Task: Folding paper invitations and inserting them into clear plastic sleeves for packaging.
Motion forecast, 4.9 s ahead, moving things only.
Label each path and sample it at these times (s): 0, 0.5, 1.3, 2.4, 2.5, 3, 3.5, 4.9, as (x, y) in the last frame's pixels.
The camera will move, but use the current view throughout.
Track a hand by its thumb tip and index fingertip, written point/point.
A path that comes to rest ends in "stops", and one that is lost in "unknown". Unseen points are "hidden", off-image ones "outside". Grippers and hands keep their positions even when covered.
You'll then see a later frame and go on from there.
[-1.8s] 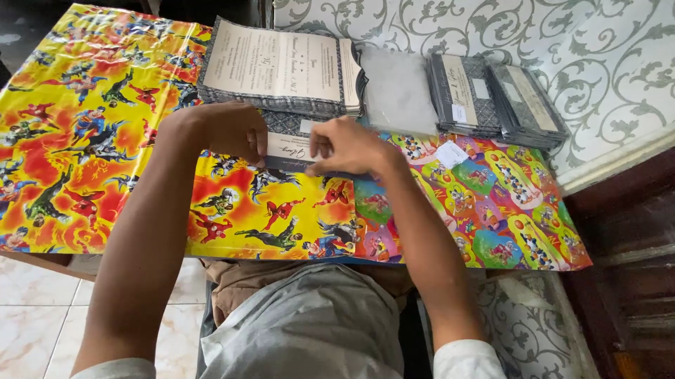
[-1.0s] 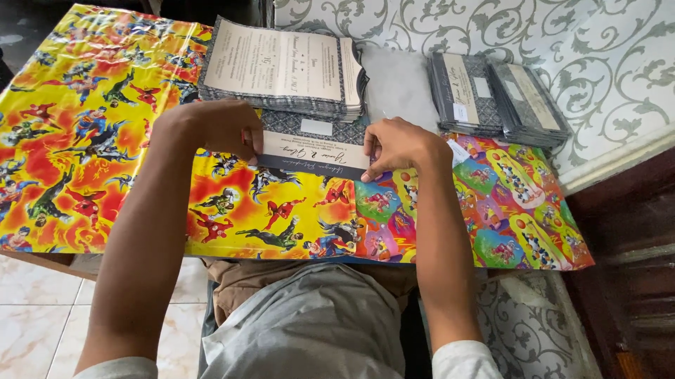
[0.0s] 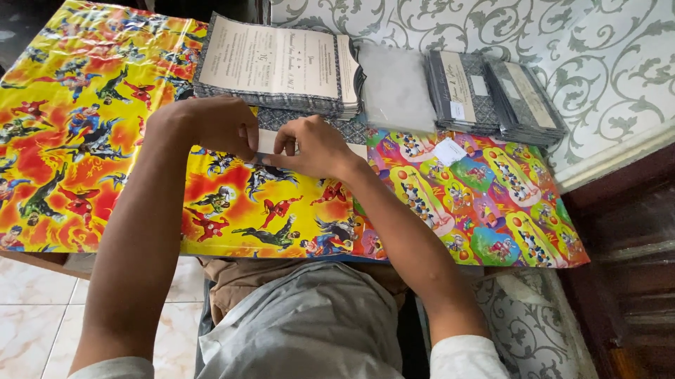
folded navy and cream invitation: (295, 138) (296, 138) (298, 141) (306, 128) (298, 112) (267, 90) (271, 86) (267, 109)
left hand: (247, 162)/(259, 151) (254, 163)/(259, 152) (258, 164)/(259, 153) (295, 189)/(279, 197) (292, 187)/(278, 195) (294, 167)/(300, 168) (258, 63)/(221, 12) (299, 108)/(289, 60)
right hand: (265, 159)/(279, 154) (263, 160)/(280, 155) (362, 181)/(372, 161) (357, 131)/(360, 115) (350, 116)/(349, 92) (304, 112)/(321, 76) (302, 119)/(315, 86) (392, 110)/(394, 106)

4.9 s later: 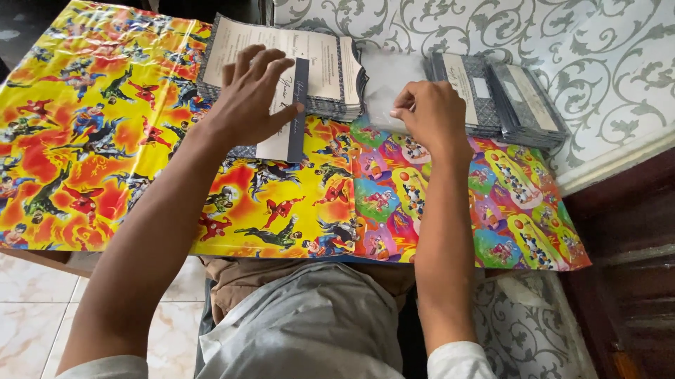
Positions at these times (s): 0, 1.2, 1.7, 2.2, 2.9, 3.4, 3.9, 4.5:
clear plastic sleeve: (394, 86) (395, 87) (383, 103) (346, 100) (343, 93) (253, 43) (287, 80) (276, 47)
left hand: (302, 108)/(293, 61) (299, 120)/(299, 83) (309, 125)/(302, 67) (305, 123)/(302, 113) (293, 92)/(293, 90) (269, 49)/(260, 42) (303, 71)/(286, 60) (287, 61)/(264, 32)
right hand: (394, 111)/(397, 107) (393, 124)/(395, 121) (360, 117)/(357, 105) (377, 102)/(382, 97) (387, 77)/(393, 70) (383, 66)/(404, 50) (297, 118)/(305, 78) (323, 93)/(316, 86)

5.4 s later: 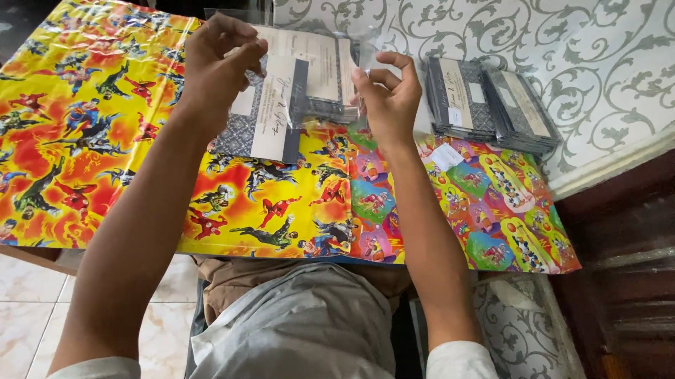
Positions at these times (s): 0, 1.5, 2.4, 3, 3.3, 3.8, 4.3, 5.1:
clear plastic sleeve: (304, 74) (297, 77) (298, 80) (279, 67) (276, 66) (279, 66) (285, 72) (275, 74)
left hand: (263, 42)/(255, 40) (257, 48)/(249, 40) (263, 32)/(255, 41) (243, 18)/(232, 28) (248, 17)/(237, 24) (246, 20)/(234, 28) (234, 12)/(226, 24) (243, 26)/(242, 34)
right hand: (358, 73)/(376, 61) (374, 78)/(363, 76) (374, 61)/(369, 78) (324, 96)/(335, 109) (322, 99)/(332, 108) (335, 97)/(337, 104) (345, 99)/(350, 94) (330, 101)/(331, 79)

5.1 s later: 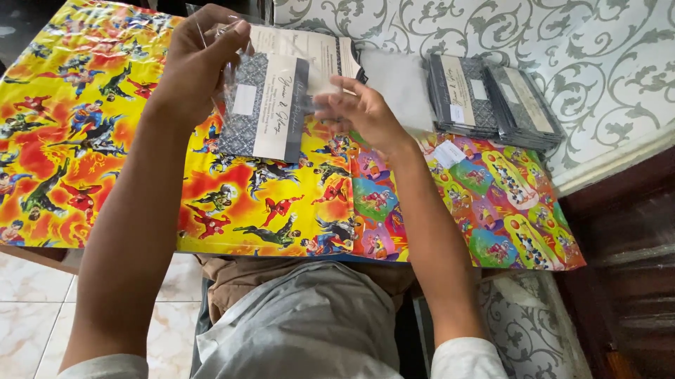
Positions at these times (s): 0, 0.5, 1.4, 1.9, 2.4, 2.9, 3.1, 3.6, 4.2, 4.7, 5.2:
folded navy and cream invitation: (264, 106) (264, 106) (264, 106) (264, 106) (264, 106) (264, 106) (264, 106) (264, 106) (290, 105) (353, 72) (377, 65)
clear plastic sleeve: (276, 74) (278, 122) (269, 124) (274, 126) (273, 126) (268, 127) (266, 123) (262, 115) (255, 112) (252, 109) (258, 116)
left hand: (244, 25)/(243, 33) (217, 22)/(176, 7) (303, 89)/(295, 89) (297, 93)/(291, 70) (283, 89)/(304, 88) (278, 78)/(293, 71) (279, 71)/(287, 63) (266, 57)/(270, 49) (265, 66)/(267, 52) (268, 72)/(279, 60) (283, 86)/(295, 71)
right hand: (331, 99)/(332, 78) (330, 103)/(335, 75) (300, 118)/(301, 102) (310, 106)/(309, 96) (309, 109)/(307, 103) (315, 116)/(318, 104) (312, 116)/(311, 109) (326, 91)/(319, 109) (331, 108)/(335, 89) (394, 62)/(397, 62) (428, 54)/(434, 47)

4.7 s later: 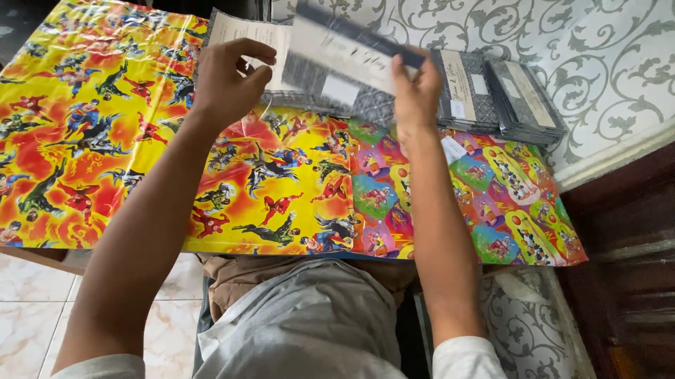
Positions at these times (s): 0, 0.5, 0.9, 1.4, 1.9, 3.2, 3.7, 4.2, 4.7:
folded navy and cream invitation: (351, 68) (375, 60) (363, 70) (356, 89) (358, 93) (348, 103) (340, 108) (338, 108) (361, 88)
clear plastic sleeve: (249, 107) (255, 114) (253, 114) (252, 110) (254, 111) (251, 114) (240, 123) (234, 123) (253, 81)
left hand: (265, 69)/(276, 57) (280, 83)/(292, 67) (281, 84)/(293, 65) (284, 86)/(290, 63) (284, 86)/(287, 55) (294, 92)/(299, 65) (285, 73)/(278, 46) (289, 91)/(289, 72) (323, 138)/(310, 50)
right hand: (393, 57)/(395, 57) (427, 49)/(433, 42) (412, 51)/(414, 45) (402, 54)/(404, 50) (404, 58)/(402, 54) (389, 67)/(389, 60) (375, 72)/(377, 61) (376, 72)/(377, 64) (401, 68)/(403, 58)

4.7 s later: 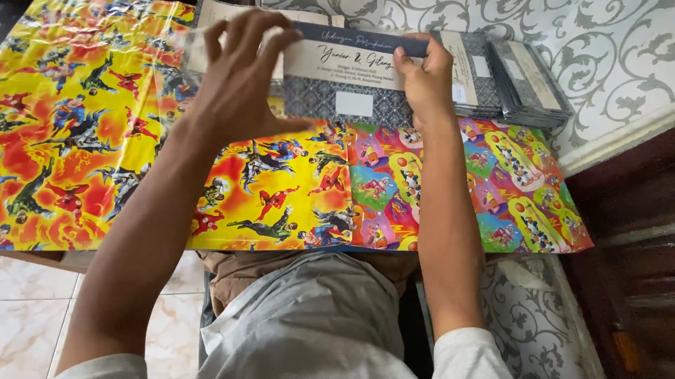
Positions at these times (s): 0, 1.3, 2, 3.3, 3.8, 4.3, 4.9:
folded navy and cream invitation: (356, 74) (355, 75) (316, 90) (310, 96) (303, 95) (333, 71) (313, 26)
clear plastic sleeve: (241, 69) (241, 74) (221, 97) (221, 101) (222, 96) (247, 52) (252, 64)
left hand: (317, 128)/(300, 34) (281, 32)/outside (277, 35)/(270, 49) (281, 39)/(269, 59) (269, 26)/(263, 42) (293, 63)/(302, 61) (286, 43)/(267, 17)
right hand: (398, 50)/(400, 39) (396, 53)/(396, 37) (354, 59)/(353, 42) (349, 59)/(345, 46) (343, 59)/(341, 47) (384, 61)/(378, 49) (352, 55)/(355, 45)

